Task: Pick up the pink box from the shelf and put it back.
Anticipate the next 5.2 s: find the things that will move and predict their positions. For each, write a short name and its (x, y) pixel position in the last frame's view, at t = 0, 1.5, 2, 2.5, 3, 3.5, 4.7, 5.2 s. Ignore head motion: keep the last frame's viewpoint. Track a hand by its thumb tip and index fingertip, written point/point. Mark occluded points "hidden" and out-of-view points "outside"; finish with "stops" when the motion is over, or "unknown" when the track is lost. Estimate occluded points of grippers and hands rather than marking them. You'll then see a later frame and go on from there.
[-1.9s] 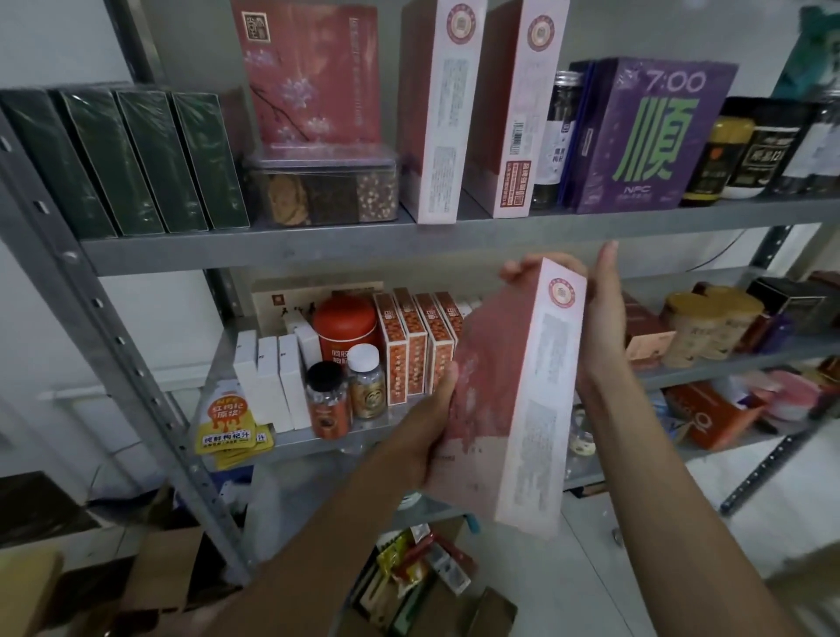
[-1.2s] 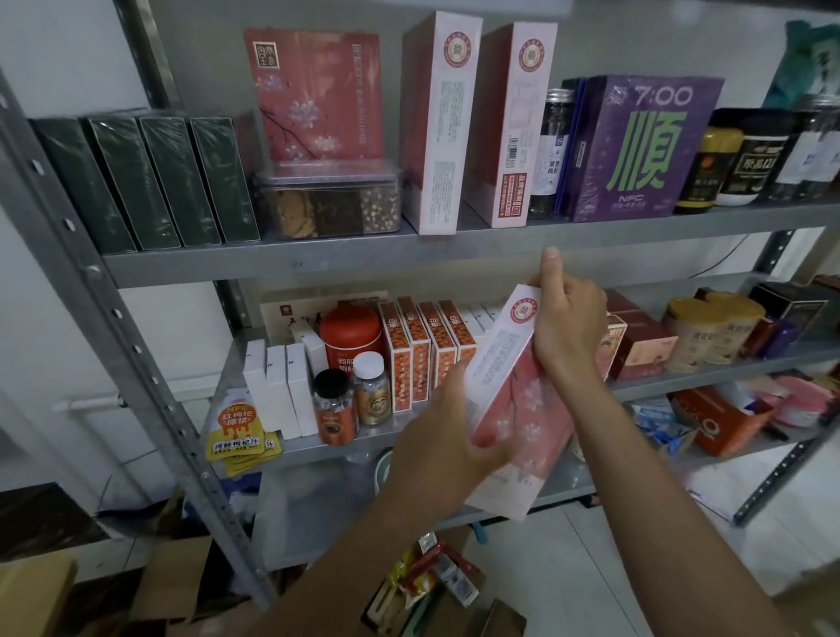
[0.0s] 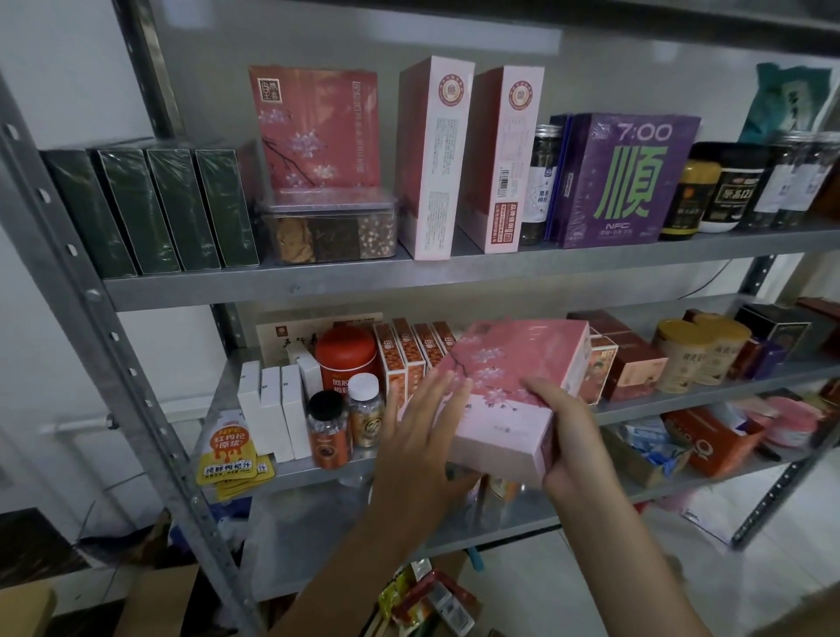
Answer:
pink blossom-print box: (509, 391) (498, 344) (579, 295) (566, 170) (505, 173) (478, 146) (473, 159) (473, 159)
pink blossom-print box: (501, 158) (501, 158) (501, 158) (501, 158) (501, 158) (501, 158) (501, 158) (535, 132)
left hand: (501, 469)/(467, 380) (409, 344)/(440, 354) (468, 295)/(479, 321) (462, 123)/(449, 49) (448, 123)/(433, 61) (446, 121)/(435, 44) (462, 138)/(465, 60) (454, 138)/(448, 61)
right hand: (512, 384)/(520, 377) (495, 355)/(643, 270) (557, 337)/(726, 309) (533, 239)/(656, 194) (495, 188)/(571, 129) (447, 159)/(503, 108) (510, 88)/(540, 41) (531, 148)/(589, 114)

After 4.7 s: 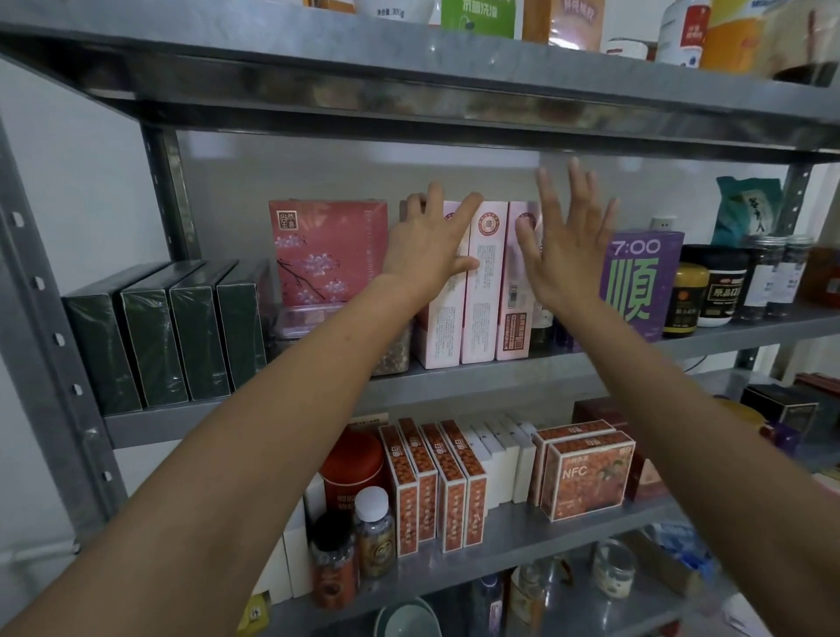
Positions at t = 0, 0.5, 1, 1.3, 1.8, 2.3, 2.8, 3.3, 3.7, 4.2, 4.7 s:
pink blossom-print box: (517, 289) (546, 259) (631, 386) (594, 495) (603, 566) (581, 566) (530, 540) (532, 519) (564, 530) (555, 497) (600, 484)
left hand: (472, 258)/(471, 194) (465, 259)/(457, 196) (514, 415)/(485, 369) (553, 543)/(538, 518) (552, 613)/(564, 607) outside/(556, 575) (535, 601)/(481, 554) (503, 570)/(477, 532) (545, 625)/(526, 546) (535, 608)/(506, 533) (510, 484)/(554, 486)
right hand: (516, 218)/(538, 178) (544, 274)/(596, 245) (726, 348)/(780, 312) (642, 405)/(637, 366) unknown

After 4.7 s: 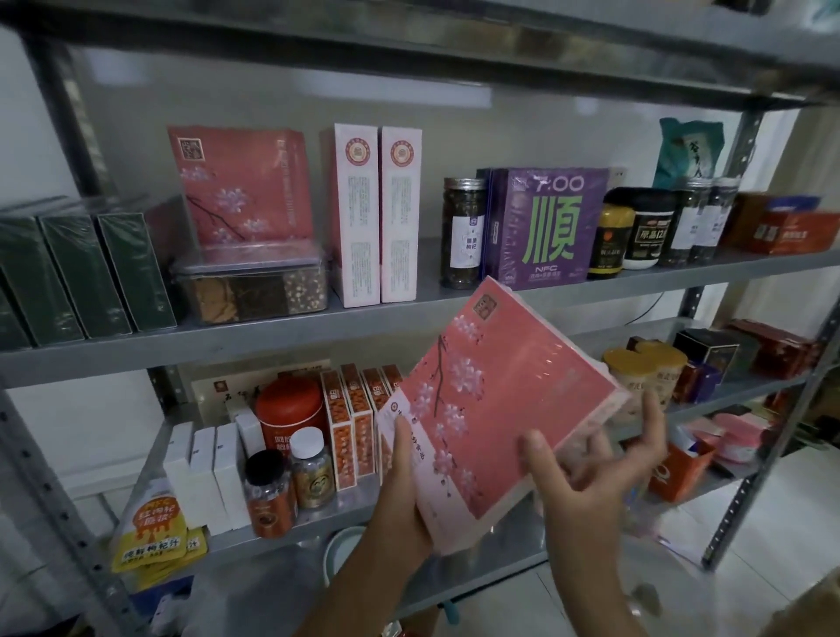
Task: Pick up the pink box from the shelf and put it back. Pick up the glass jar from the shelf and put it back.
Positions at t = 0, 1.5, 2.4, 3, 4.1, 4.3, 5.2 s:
pink blossom-print box: (496, 410) (452, 218) (438, 211) stops
glass jar with silver lid and white label: (462, 234) (462, 234) (462, 234) (512, 257) (510, 417) (512, 408) (517, 396)
left hand: (410, 412)/(460, 416) (389, 136)/(376, 134) (432, 176)/(419, 121) (477, 213)/(448, 174) (527, 392)/(516, 410) (515, 383)/(538, 403) (504, 384)/(551, 409)
right hand: (512, 441)/(628, 385) (461, 233)/(485, 186) (467, 201)/(480, 175) (512, 208)/(545, 189) (495, 351)/(494, 355) (509, 339)/(485, 351) (521, 326)/(499, 340)

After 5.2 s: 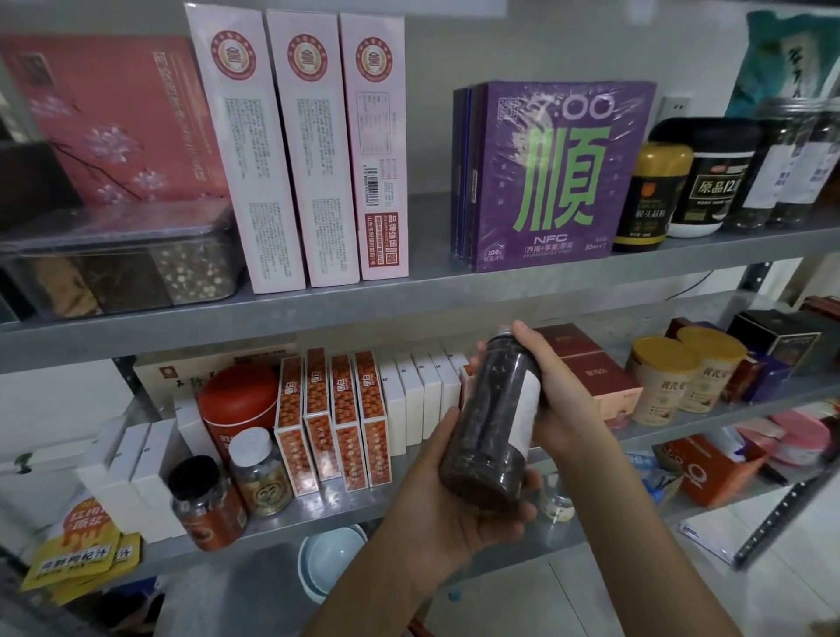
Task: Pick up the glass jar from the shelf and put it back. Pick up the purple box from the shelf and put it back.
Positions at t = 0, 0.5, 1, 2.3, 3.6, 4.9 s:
glass jar with silver lid and white label: (495, 420) (487, 384) (491, 195) (443, 188) stops
purple 7:00 box with green character: (560, 177) (560, 177) (560, 177) (560, 177) (560, 408) (620, 423)
left hand: (468, 411)/(535, 450) (465, 412)/(477, 394) (421, 311)/(390, 248) (417, 307)/(394, 253) (499, 407)/(498, 418) (589, 487)/(583, 435)
right hand: (505, 324)/(481, 338) (485, 349)/(518, 286) (475, 214)/(567, 100) (517, 164)/(552, 106) (600, 395)/(596, 353) (697, 345)/(643, 350)

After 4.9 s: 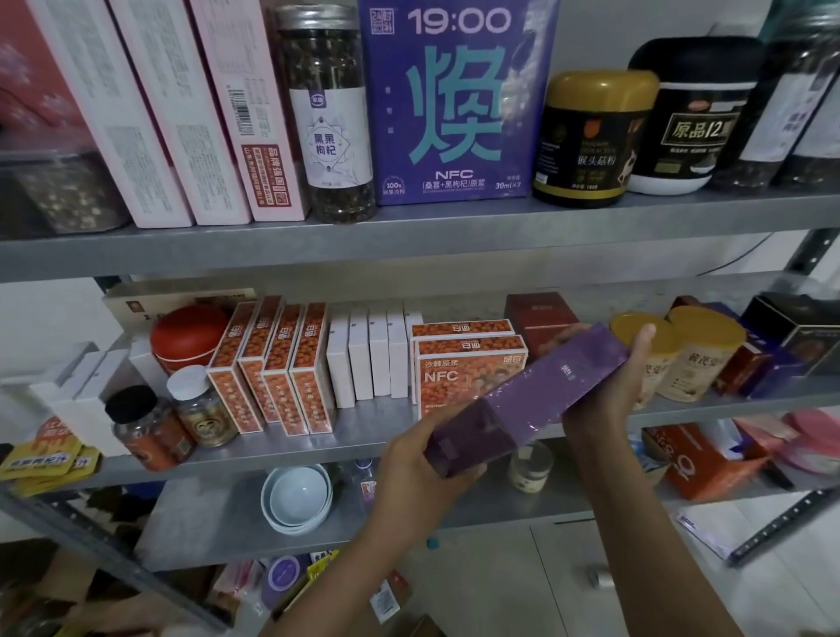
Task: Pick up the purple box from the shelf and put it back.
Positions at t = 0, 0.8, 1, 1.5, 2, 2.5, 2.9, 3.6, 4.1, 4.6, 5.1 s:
purple 7:00 box with green character: (528, 399) (437, 396) (439, 395) (450, 378) (409, 354) (447, 312) (448, 259) (418, 158) (334, 214) (325, 217) (330, 205)
blue-violet 19:00 box with teal character: (457, 100) (457, 100) (457, 100) (457, 100) (457, 100) (457, 100) (457, 100) (457, 100) (472, 128) (492, 126) (597, 119)
left hand: (484, 461)/(478, 407) (375, 395)/(381, 376) (375, 398)/(389, 392) (433, 464)/(422, 379) (396, 423)/(377, 361) (375, 350)/(345, 296) (397, 251)/(334, 118) (350, 106)/outside (270, 116)/(203, 41) (248, 110)/(187, 36) (248, 99)/(188, 27)
right hand: (643, 324)/(583, 324) (516, 338)/(523, 301) (491, 353)/(516, 303) (486, 326)/(531, 309) (513, 331)/(498, 308) (531, 283)/(547, 237) (525, 237)/(531, 165) outside (506, 65)/outside outside outside

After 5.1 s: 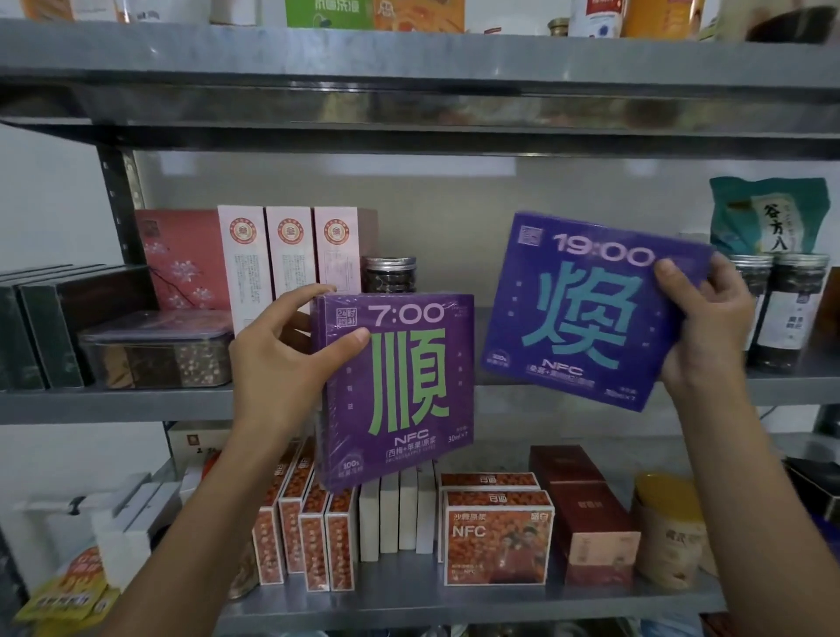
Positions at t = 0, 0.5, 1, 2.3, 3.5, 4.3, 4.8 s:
purple 7:00 box with green character: (398, 386) (500, 300) (492, 313) (481, 322) stops
blue-violet 19:00 box with teal character: (591, 310) (593, 455) (551, 450) (515, 610) outside (520, 573) (504, 533)
left hand: (359, 327)/(328, 285) (474, 252)/(451, 206) (467, 309)/(472, 235) (437, 593)/(456, 591) outside/(484, 609) (526, 606)/(489, 548) (443, 516)/(454, 528)
right hand: (660, 259)/(682, 248) (647, 409)/(655, 365) (586, 395)/(588, 360) (552, 549)/(548, 545) (673, 599)/(617, 588) (557, 464)/(540, 509) (546, 542)/(534, 495)

